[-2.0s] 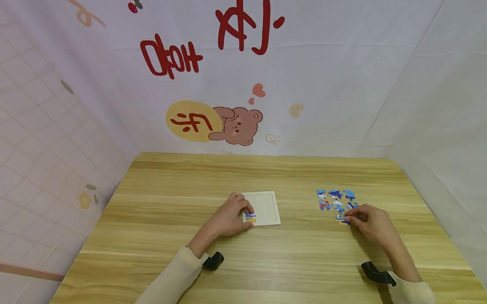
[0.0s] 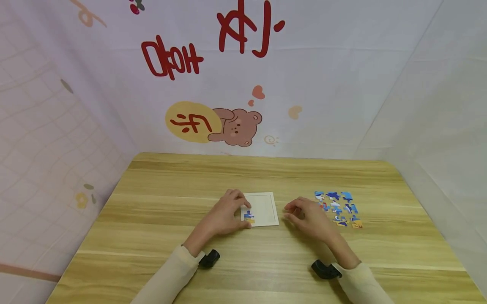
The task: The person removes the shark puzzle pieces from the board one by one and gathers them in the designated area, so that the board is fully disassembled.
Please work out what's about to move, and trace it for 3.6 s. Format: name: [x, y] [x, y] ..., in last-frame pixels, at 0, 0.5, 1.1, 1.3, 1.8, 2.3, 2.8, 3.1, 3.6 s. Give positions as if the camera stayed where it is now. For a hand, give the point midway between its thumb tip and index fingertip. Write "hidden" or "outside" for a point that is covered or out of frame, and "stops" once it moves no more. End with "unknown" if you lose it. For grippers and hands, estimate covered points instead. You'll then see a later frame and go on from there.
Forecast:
blue and yellow puzzle piece: [249, 217] [249, 217] [249, 217] [248, 216] [249, 216] [251, 217] [261, 213] [270, 212] [281, 211]
right hand: [286, 215] [270, 215] [251, 219] [250, 221] [251, 220] [252, 220] [262, 217] [271, 215] [283, 213]

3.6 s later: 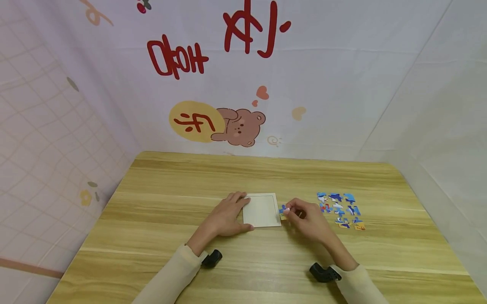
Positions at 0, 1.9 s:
blue and yellow puzzle piece: [284, 212] [328, 219]
right hand: [286, 214] [332, 222]

